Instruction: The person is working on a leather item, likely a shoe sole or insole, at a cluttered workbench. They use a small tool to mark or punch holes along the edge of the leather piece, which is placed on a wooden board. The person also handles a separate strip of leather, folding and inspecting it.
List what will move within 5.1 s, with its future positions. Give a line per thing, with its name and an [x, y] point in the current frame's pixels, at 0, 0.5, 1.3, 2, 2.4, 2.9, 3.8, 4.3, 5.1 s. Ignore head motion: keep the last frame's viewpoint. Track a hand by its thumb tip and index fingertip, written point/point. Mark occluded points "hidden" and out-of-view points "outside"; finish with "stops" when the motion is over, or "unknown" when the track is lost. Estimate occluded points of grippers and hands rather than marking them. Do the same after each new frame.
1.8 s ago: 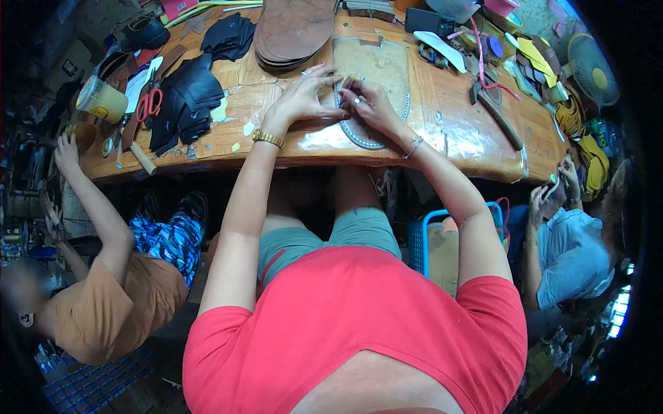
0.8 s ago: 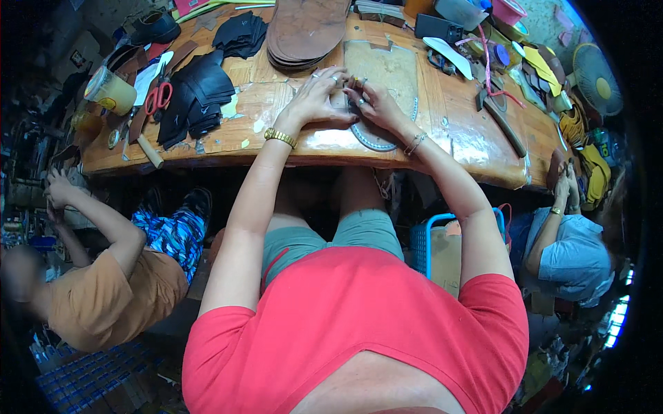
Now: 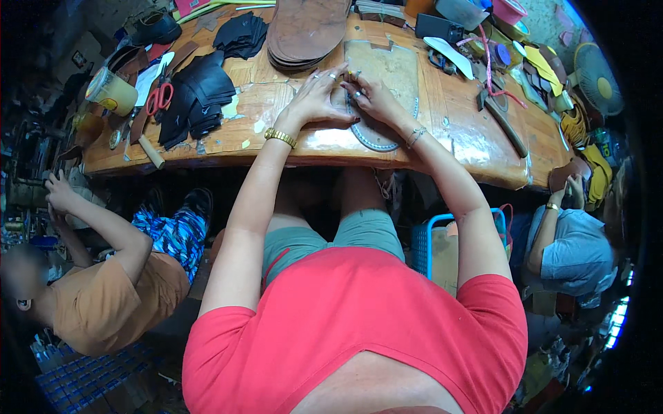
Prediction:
cream pattern template with perforated edge: [385, 87] [387, 88] [386, 89] [383, 94] [383, 93] [461, 98] [469, 112] stops
thin marking pen: [355, 80] [360, 75] [367, 68] [435, 72] [431, 85] [503, 109] [445, 86] [451, 89] [434, 89]
brown rounded leather piece: hidden hidden hidden hidden hidden [381, 93] [381, 93] [373, 46] [314, 25]
left hand: [353, 120]/[346, 64] [354, 122]/[345, 63] [352, 120]/[346, 62] [355, 118]/[347, 65] [356, 120]/[348, 65] [338, 76]/[337, 73] [359, 83]/[340, 72] [357, 36]/[343, 17] [311, 13]/outside
right hand: [348, 85]/[348, 80] [351, 81]/[350, 76] [354, 73]/[353, 74] [430, 69]/[425, 67] [417, 83]/[423, 80] [490, 103]/[499, 101] [436, 80]/[432, 79] [445, 81]/[443, 81] [423, 83]/[424, 82]

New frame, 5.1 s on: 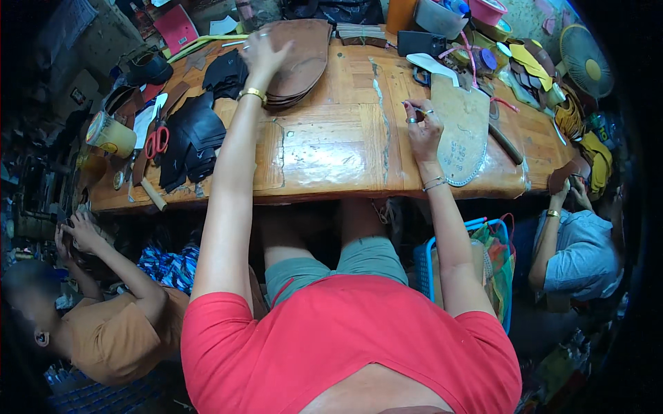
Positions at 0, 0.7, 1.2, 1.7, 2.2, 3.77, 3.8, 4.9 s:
cream pattern template with perforated edge: [461, 128] [461, 128] [461, 128] [461, 128] [461, 128] [461, 128] [461, 128] [448, 118]
thin marking pen: [420, 110] [414, 105] [410, 104] [409, 110] [412, 113] [475, 128] [476, 126] [491, 142]
brown rounded leather piece: hidden hidden [246, 317] [252, 311] [250, 312] [342, 129] [345, 124] [382, 152]
left hand: [292, 44]/[268, 32] [317, 123]/[314, 81] [222, 295]/[214, 284] [253, 298]/[225, 278] [252, 300]/[225, 276] [257, 92]/[250, 81] [275, 97]/[266, 88] [366, 185]/[361, 154]
right hand: [408, 105]/[409, 104] [403, 102]/[404, 101] [399, 105]/[396, 100] [401, 114]/[397, 108] [400, 117]/[397, 110] [466, 121]/[458, 113] [470, 120]/[463, 113] [480, 133]/[490, 133]

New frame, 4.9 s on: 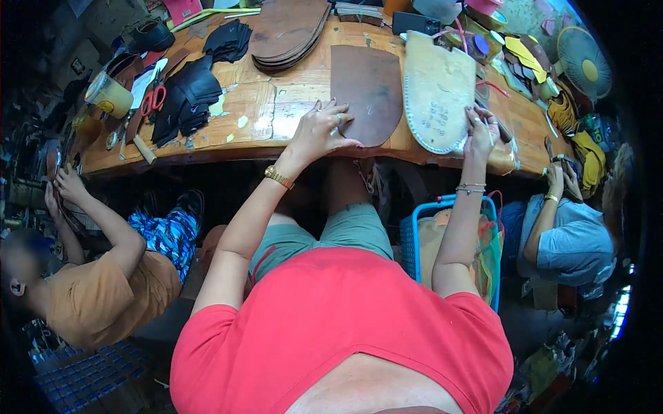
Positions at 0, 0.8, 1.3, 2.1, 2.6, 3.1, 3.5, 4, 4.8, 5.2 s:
cream pattern template with perforated edge: [438, 93] [372, 90] [356, 76] [310, 73] [308, 70] [348, 85] [370, 91] stops
thin marking pen: [480, 117] [419, 94] [426, 95] [416, 64] [415, 64] [434, 78] [420, 103] [420, 104] [414, 113] [414, 113]
brown rounded leather piece: [367, 93] [377, 83] [377, 83] [377, 83] [377, 83] [377, 83] hidden hidden hidden hidden
left hand: [353, 147]/[350, 117] [354, 140]/[332, 76] [325, 82]/[295, 49] [281, 88]/[262, 65] [277, 87]/[259, 65] [321, 90]/[313, 64] [348, 98]/[326, 63] [343, 138]/[338, 82] stops
right hand: [468, 108]/[478, 108] [406, 93]/[412, 89] [408, 74]/[406, 65] [400, 66]/[402, 73] [400, 68]/[404, 74] [426, 70]/[420, 67] [400, 106]/[410, 90] [398, 107]/[407, 88] [390, 140]/[403, 104] [389, 140]/[407, 97]

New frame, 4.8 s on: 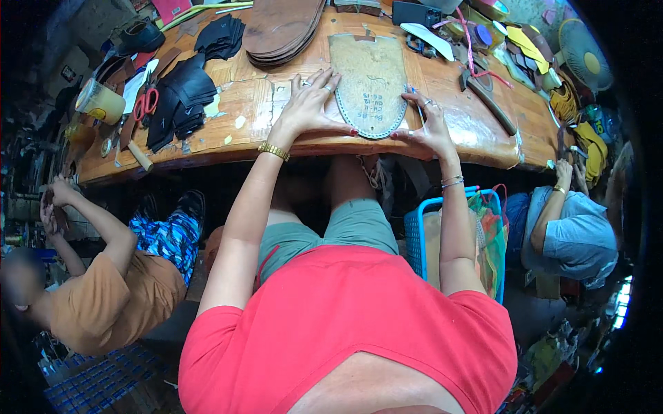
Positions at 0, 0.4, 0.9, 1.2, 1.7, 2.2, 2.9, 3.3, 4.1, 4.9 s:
thin marking pen: [417, 107] [417, 107] [416, 107] [416, 108] [416, 108] [416, 106] [417, 82] [403, 36] [344, 20] [363, 21]
left hand: [347, 133]/[338, 74] [347, 133]/[337, 74] [348, 133]/[337, 73] [349, 132]/[337, 74] [349, 132]/[337, 74] [358, 102]/[336, 78] [370, 95]/[361, 58] [370, 96]/[364, 51] [369, 100]/[358, 53] [370, 99]/[363, 52]
right hand: [393, 136]/[406, 97] [392, 135]/[410, 90] [392, 135]/[406, 97] [392, 135]/[406, 99] [392, 130]/[406, 99] [392, 126]/[405, 99] [407, 79]/[408, 76] [395, 31]/[390, 28] [333, 28]/[333, 29] [355, 29]/[357, 30]

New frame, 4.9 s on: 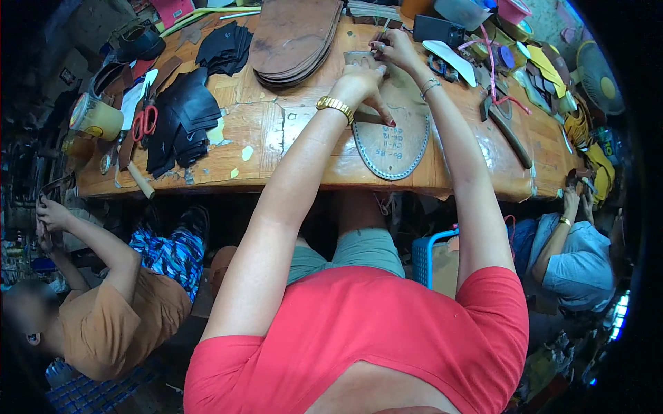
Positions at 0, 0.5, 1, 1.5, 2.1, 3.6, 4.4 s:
thin marking pen: [381, 34] [381, 39] [399, 41] [407, 40] [422, 42] [440, 112] [445, 117]
left hand: [387, 127]/[381, 71] [386, 126]/[378, 69] [386, 126]/[382, 69] [386, 125]/[392, 73] [386, 123]/[398, 71] stops
right hand: [372, 43]/[374, 44] [373, 50]/[373, 48] [390, 53]/[391, 52] [398, 49]/[399, 49] [412, 51]/[411, 54] [434, 111]/[432, 115] [437, 117]/[434, 121]

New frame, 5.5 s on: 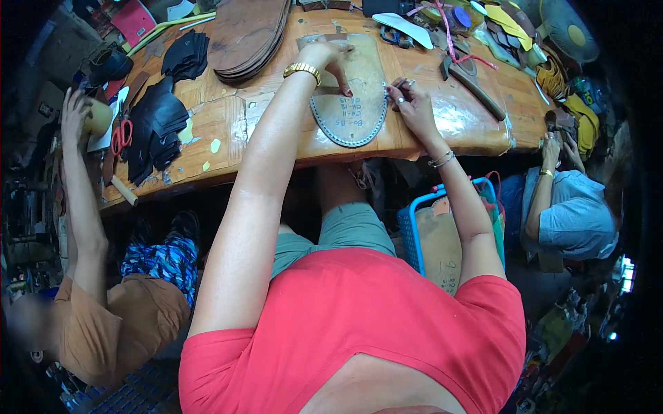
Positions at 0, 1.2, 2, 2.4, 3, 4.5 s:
thin marking pen: [400, 86] [401, 86] [401, 90] [392, 96] [391, 98] [385, 110]
left hand: [343, 93]/[352, 47] [344, 112]/[340, 67] stops
right hand: [391, 87]/[391, 90] [389, 91]/[390, 95] [390, 94]/[389, 98] [385, 95]/[386, 99] [381, 103]/[383, 104] [375, 116]/[379, 116]

